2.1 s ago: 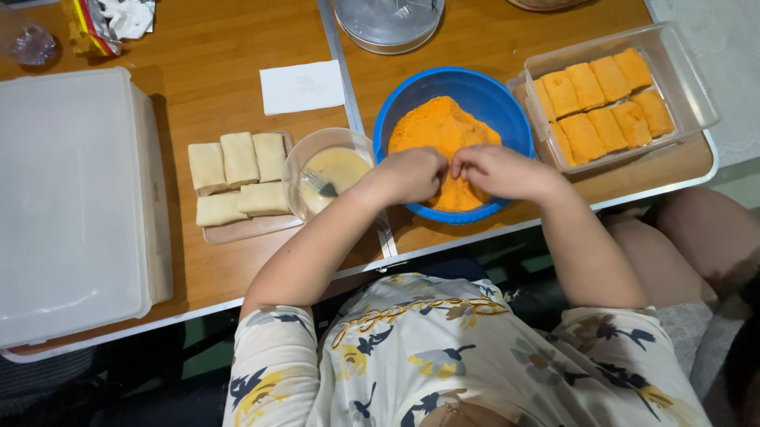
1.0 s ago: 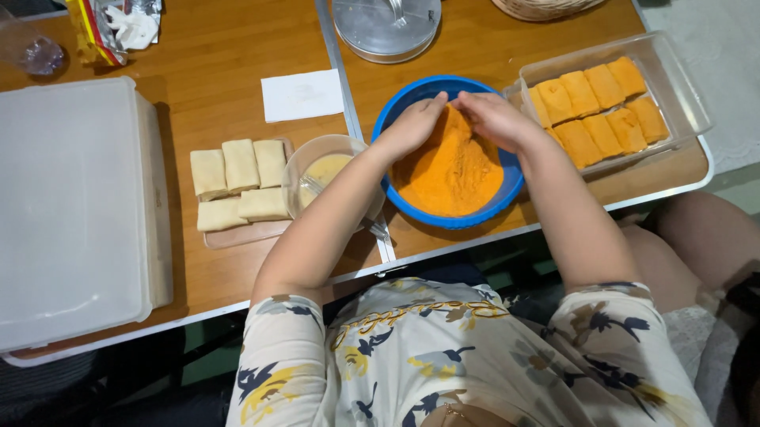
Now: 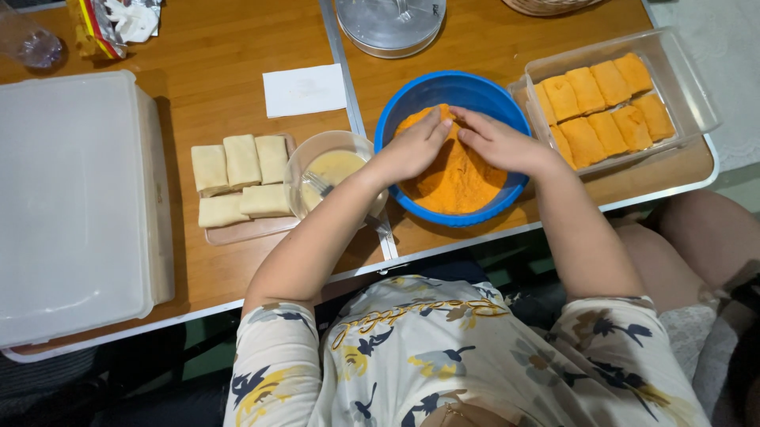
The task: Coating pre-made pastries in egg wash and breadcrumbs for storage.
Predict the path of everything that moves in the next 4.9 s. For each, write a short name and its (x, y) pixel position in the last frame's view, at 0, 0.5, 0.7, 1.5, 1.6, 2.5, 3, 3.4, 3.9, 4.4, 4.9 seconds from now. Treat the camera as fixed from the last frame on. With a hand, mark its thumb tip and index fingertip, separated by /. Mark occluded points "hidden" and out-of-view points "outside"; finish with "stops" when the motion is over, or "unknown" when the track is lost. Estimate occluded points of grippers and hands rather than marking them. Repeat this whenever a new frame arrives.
breadcrumb-coated pastry roll: (452, 134) (459, 139) (462, 135) (464, 124) (454, 141) (451, 136) (460, 137) (461, 138) (461, 149) (455, 150) (453, 158)
left hand: (448, 121)/(437, 110) (447, 126)/(436, 112) (450, 127)/(437, 113) (445, 124)/(430, 105) (445, 125)/(430, 102) (440, 138)/(430, 101) (449, 154)/(438, 102) (454, 160)/(453, 135) (451, 164)/(448, 136) (448, 161)/(441, 136) (449, 177)/(454, 147)
right hand: (460, 133)/(452, 112) (459, 125)/(451, 134) (455, 152)/(445, 139) (456, 144)/(464, 118) (453, 154)/(456, 124) (452, 131)/(454, 122) (459, 156)/(453, 128) (460, 153)/(454, 123) (465, 155)/(464, 116) (460, 157)/(458, 139) (476, 137)/(471, 115)

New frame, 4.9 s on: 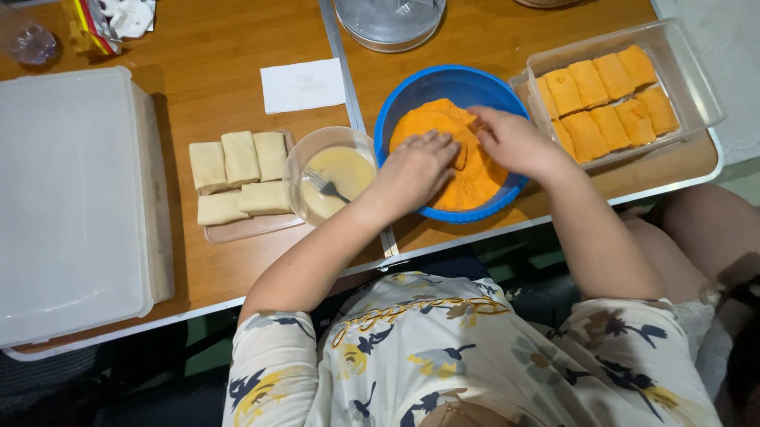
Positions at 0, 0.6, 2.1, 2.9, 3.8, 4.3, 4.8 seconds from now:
breadcrumb-coated pastry roll: (455, 155) (455, 156) (444, 154) (433, 151) (446, 157) (447, 156) (459, 141)
left hand: (451, 174)/(455, 144) (450, 179)/(455, 150) (435, 185)/(433, 156) (404, 170)/(418, 144) (412, 169)/(419, 147) stops
right hand: (477, 134)/(473, 111) (478, 157)/(471, 132) (468, 155)/(446, 117) (435, 172)/(429, 132) (432, 147)/(431, 152) (436, 168)/(433, 161) (459, 156)/(450, 132)

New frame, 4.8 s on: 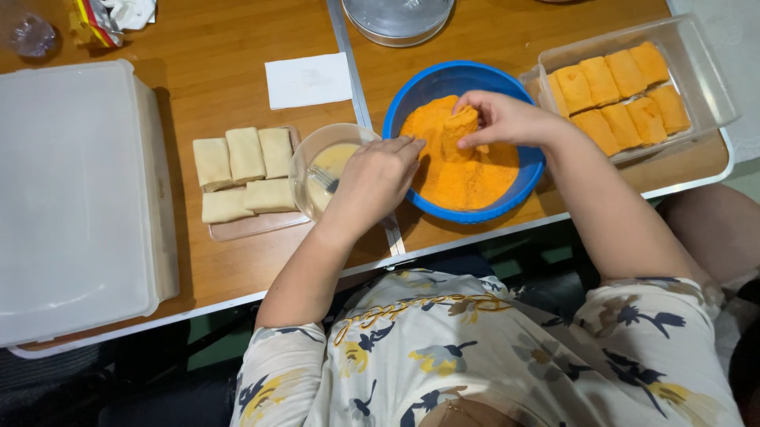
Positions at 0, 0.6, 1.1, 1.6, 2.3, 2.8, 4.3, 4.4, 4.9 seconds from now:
breadcrumb-coated pastry roll: (460, 133) (458, 134) (454, 136) (452, 134) (446, 130) (444, 131) (447, 138) (449, 140) (473, 144)
left hand: (417, 163)/(419, 142) (417, 164)/(420, 143) (417, 165)/(420, 143) (424, 169)/(432, 148) (447, 177)/(447, 143) (446, 175)/(448, 143) (410, 159)/(419, 133) (412, 160)/(421, 133) (418, 159)/(420, 138)
right hand: (460, 148)/(451, 123) (461, 143)/(451, 122) (453, 132)/(453, 124) (476, 128)/(481, 118) (473, 165)/(467, 145) (446, 119)/(446, 110) (475, 139)/(428, 122) (470, 143)/(428, 127) (489, 163)/(460, 136)

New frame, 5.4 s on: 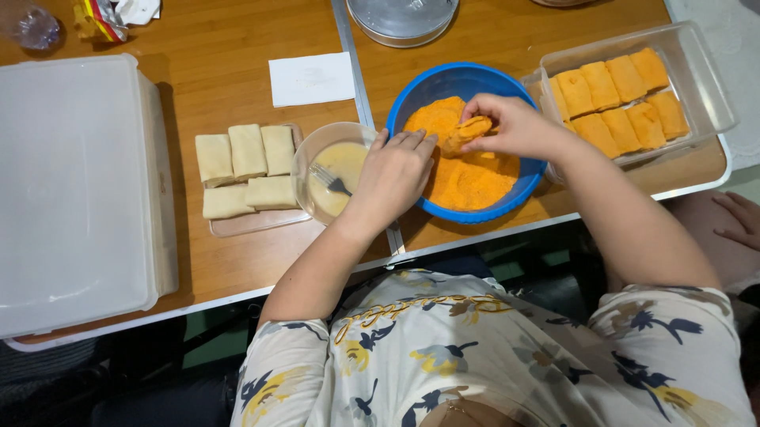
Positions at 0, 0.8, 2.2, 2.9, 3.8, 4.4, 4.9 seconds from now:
left hand: (429, 162)/(431, 138) (428, 161)/(431, 140) (450, 93)/(470, 106) (448, 107)/(432, 115) (438, 99)/(427, 105) (476, 124)/(457, 104) (475, 156)/(478, 110)

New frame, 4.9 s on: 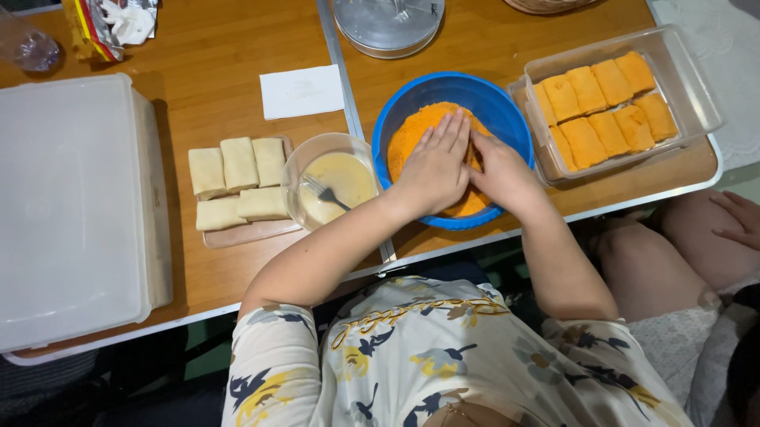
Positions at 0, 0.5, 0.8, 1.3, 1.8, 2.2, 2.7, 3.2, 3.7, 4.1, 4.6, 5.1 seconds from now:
left hand: (463, 163)/(464, 119) (437, 157)/(440, 119) (425, 163)/(424, 135) (426, 174)/(419, 159) (430, 178)/(423, 169) stops
right hand: (463, 166)/(466, 127) (459, 169)/(469, 128) (436, 169)/(443, 125) (434, 177)/(445, 127) (437, 183)/(454, 130) (435, 197)/(447, 146) (438, 190)/(444, 141) (435, 175)/(443, 130) (446, 128)/(445, 101) (423, 116)/(424, 117) (421, 129)/(416, 136) (421, 121)/(419, 122)

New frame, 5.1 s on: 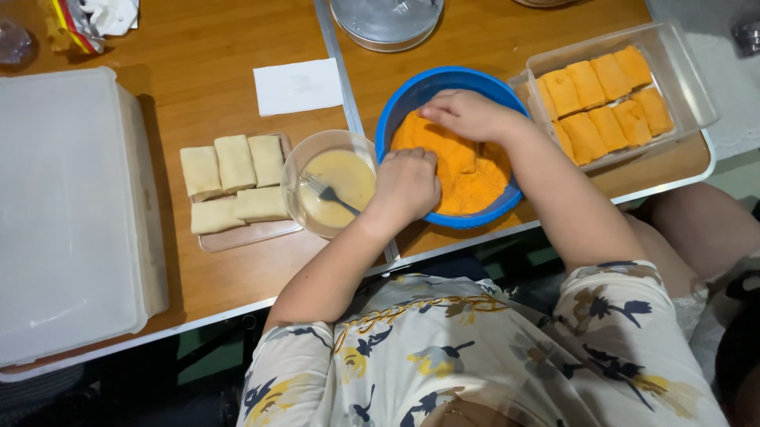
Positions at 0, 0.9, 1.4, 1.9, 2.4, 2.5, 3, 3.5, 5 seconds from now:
breadcrumb-coated pastry roll: (455, 148) (457, 153) (462, 159) (471, 157) (468, 156) (464, 157) (450, 144) (450, 144) (451, 137)
left hand: (432, 173)/(429, 165) (429, 175)/(427, 167) (430, 176)/(428, 163) (431, 174)/(428, 172) (430, 174)/(428, 171) (429, 174)/(428, 171) (429, 176)/(427, 180) (430, 174)/(429, 177) (449, 96)/(426, 108)
right hand: (427, 115)/(424, 116) (429, 127)/(429, 144) (436, 135)/(433, 145) (461, 136)/(458, 118) (460, 131)/(457, 124) (460, 131)/(455, 128) (478, 141)/(480, 137) (471, 182)/(463, 173) (459, 150)/(454, 127)

